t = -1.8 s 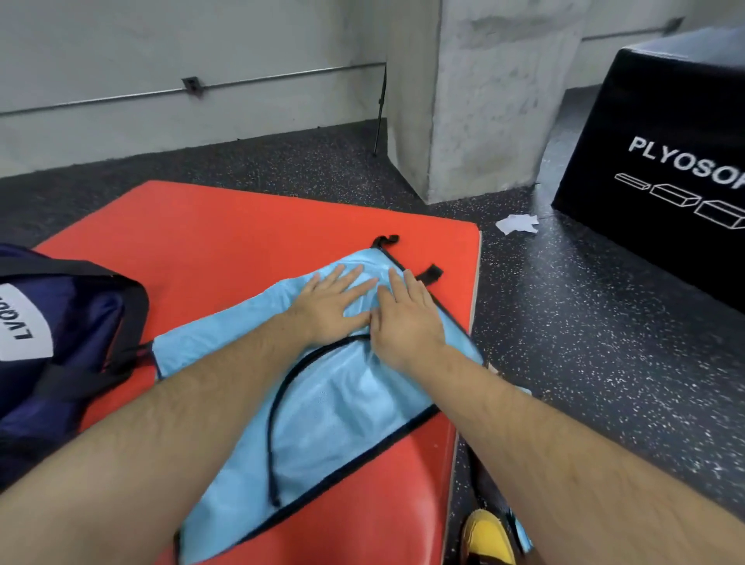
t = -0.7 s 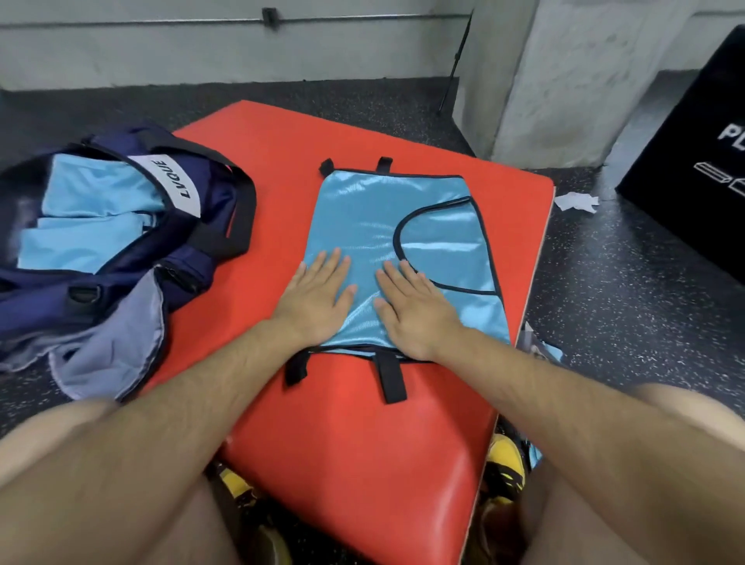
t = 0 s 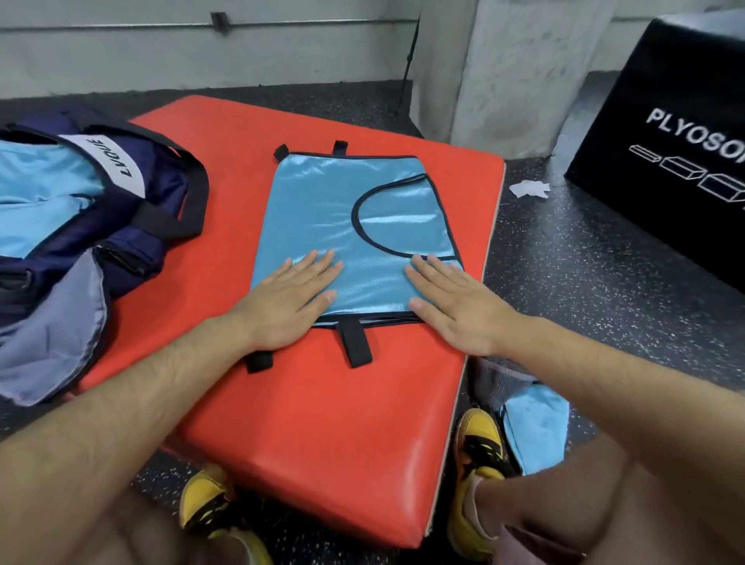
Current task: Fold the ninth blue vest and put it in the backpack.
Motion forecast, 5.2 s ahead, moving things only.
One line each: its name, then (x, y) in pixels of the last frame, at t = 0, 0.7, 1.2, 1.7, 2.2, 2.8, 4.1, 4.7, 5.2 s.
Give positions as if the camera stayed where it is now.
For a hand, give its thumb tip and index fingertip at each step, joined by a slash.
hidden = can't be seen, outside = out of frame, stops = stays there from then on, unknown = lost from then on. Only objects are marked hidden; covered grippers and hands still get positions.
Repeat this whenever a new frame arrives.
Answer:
light blue vest with black trim: (355, 237) (356, 238) (354, 237) (351, 249) (351, 246) (356, 275) (355, 263) (352, 264) (333, 298)
left hand: (332, 294)/(340, 262) (252, 335)/(278, 310) (264, 302)/(266, 305) (272, 228)/(258, 268) (255, 257)/(263, 256) (256, 258)/(275, 221) (288, 233)/(294, 207) (322, 241)/(311, 207) (324, 225)/(320, 212)
right hand: (417, 303)/(408, 265) (449, 316)/(442, 305) (446, 294)/(450, 300) (423, 240)/(432, 231) (443, 246)/(427, 248) (445, 256)/(435, 232) (390, 224)/(344, 203) (345, 231)/(342, 207) (340, 230)/(339, 206)

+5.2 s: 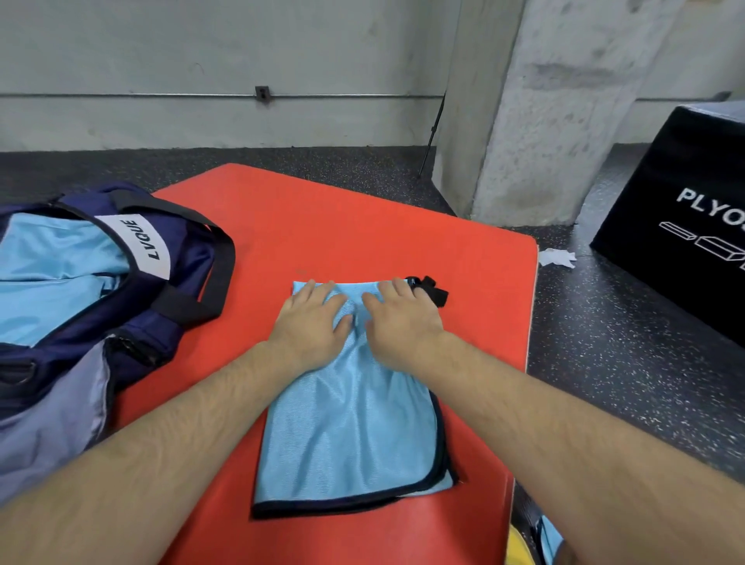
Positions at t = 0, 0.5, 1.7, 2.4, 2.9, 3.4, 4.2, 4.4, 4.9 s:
light blue vest with black trim: (355, 396) (354, 395) (355, 403) (352, 389) (350, 381) (352, 392) (344, 364) stops
left hand: (351, 314)/(346, 296) (346, 315)/(342, 287) (337, 513)/(336, 467) (280, 453)/(284, 436) (289, 388)/(285, 366) (298, 401)/(303, 372) (298, 361)/(296, 321) (302, 348)/(297, 311) (334, 349)/(333, 312)
right hand: (368, 322)/(368, 294) (372, 322)/(379, 287) (385, 518)/(373, 463) (418, 440)/(395, 398) (403, 400)/(398, 389) (413, 372)/(399, 384) (405, 339)/(378, 311) (392, 339)/(383, 315) (347, 352)/(361, 317)

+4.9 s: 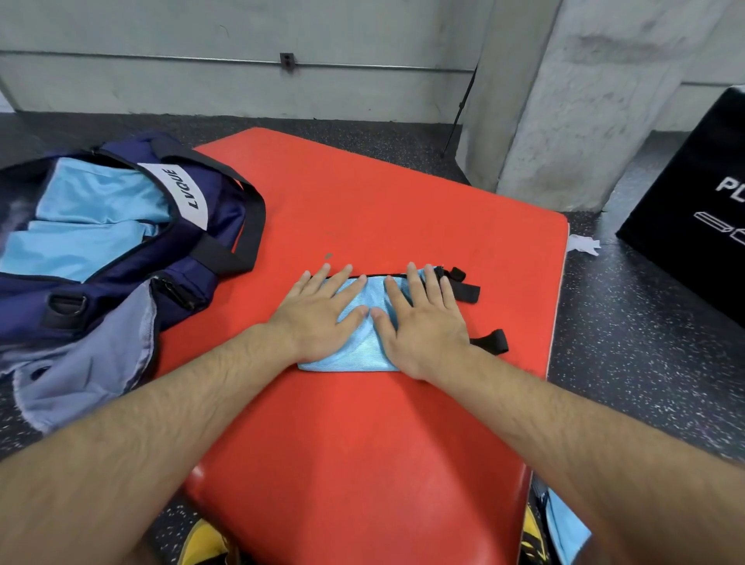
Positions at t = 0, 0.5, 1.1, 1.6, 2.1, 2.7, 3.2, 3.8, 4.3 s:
light blue vest with black trim: (375, 325) (389, 321) (398, 322) (400, 322) (399, 311) (398, 324) (401, 328) (390, 327) (387, 324)
left hand: (363, 307)/(363, 272) (360, 301)/(341, 297) (380, 362)/(390, 323) (377, 352)/(362, 354) (353, 364)/(363, 340) (364, 310)/(350, 317) (400, 323)/(397, 284) (388, 333)/(387, 283) (350, 314)/(353, 284)
right hand: (377, 310)/(391, 279) (398, 319)/(376, 285) (421, 390)/(406, 329) (444, 390)/(424, 355) (445, 333)/(433, 318) (443, 330)/(450, 295) (437, 295)/(434, 297) (405, 326)/(402, 284) (423, 328)/(425, 306)

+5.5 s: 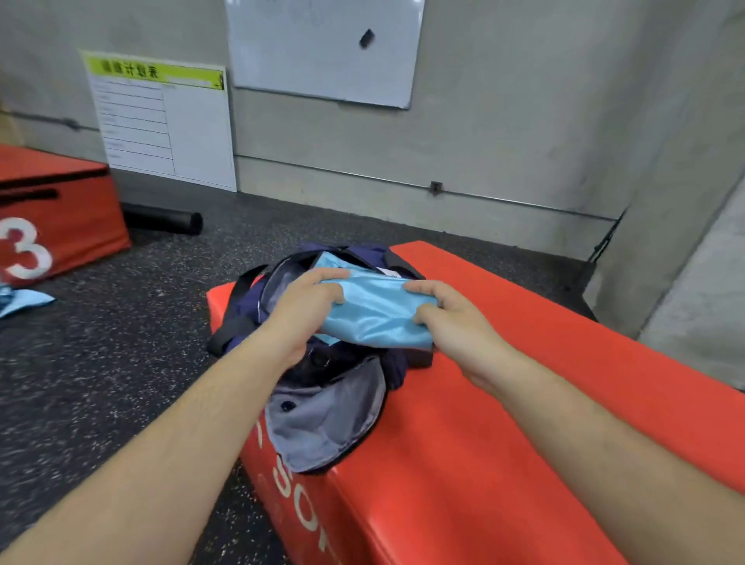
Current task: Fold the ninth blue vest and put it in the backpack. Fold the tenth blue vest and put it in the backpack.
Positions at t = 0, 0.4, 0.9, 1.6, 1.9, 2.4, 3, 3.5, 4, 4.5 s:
light blue vest with black trim: (375, 310) (316, 295) (316, 305) (328, 299) (331, 300) (333, 301) (366, 311) stops
left hand: (343, 298)/(358, 274) (290, 293)/(301, 270) (306, 313)/(309, 288) (303, 313)/(312, 305) (332, 311)/(342, 296) (373, 318)/(375, 299) (520, 322)/(522, 310) outside outside outside
right hand: (419, 314)/(401, 287) (354, 301)/(339, 279) (342, 323)/(342, 303) (307, 325)/(307, 301) (341, 315)/(340, 303) (390, 305)/(394, 280) (540, 325)/(540, 303) outside outside outside

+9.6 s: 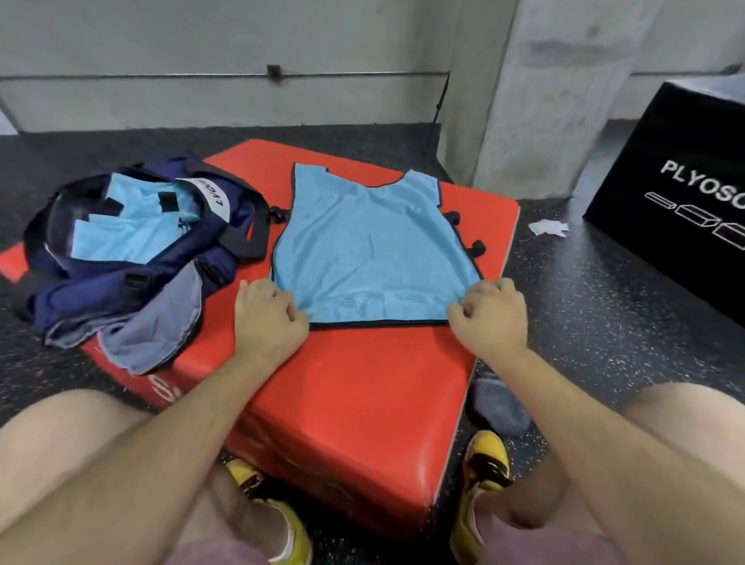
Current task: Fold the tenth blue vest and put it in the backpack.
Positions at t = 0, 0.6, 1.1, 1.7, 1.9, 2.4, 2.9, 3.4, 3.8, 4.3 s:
light blue vest with black trim: (372, 250) (377, 265) (382, 267) (377, 265) (375, 264) (378, 267) (371, 272) (373, 273) (378, 274) (382, 275)
left hand: (292, 315)/(288, 322) (361, 308)/(348, 280) (322, 274)/(315, 255) (286, 283)/(286, 263) (278, 276)/(284, 262) (303, 272)/(304, 272) (351, 282)/(347, 259) (418, 284)/(419, 257) (442, 307)/(443, 281) (472, 363)/(476, 337)
right hand: (462, 305)/(471, 322) (391, 306)/(402, 286) (336, 281)/(337, 258) (297, 282)/(295, 261) (294, 281)/(293, 260) (299, 291)/(301, 260) (361, 283)/(369, 261) (424, 293)/(429, 269) (453, 303)/(459, 283) (469, 342)/(458, 320)

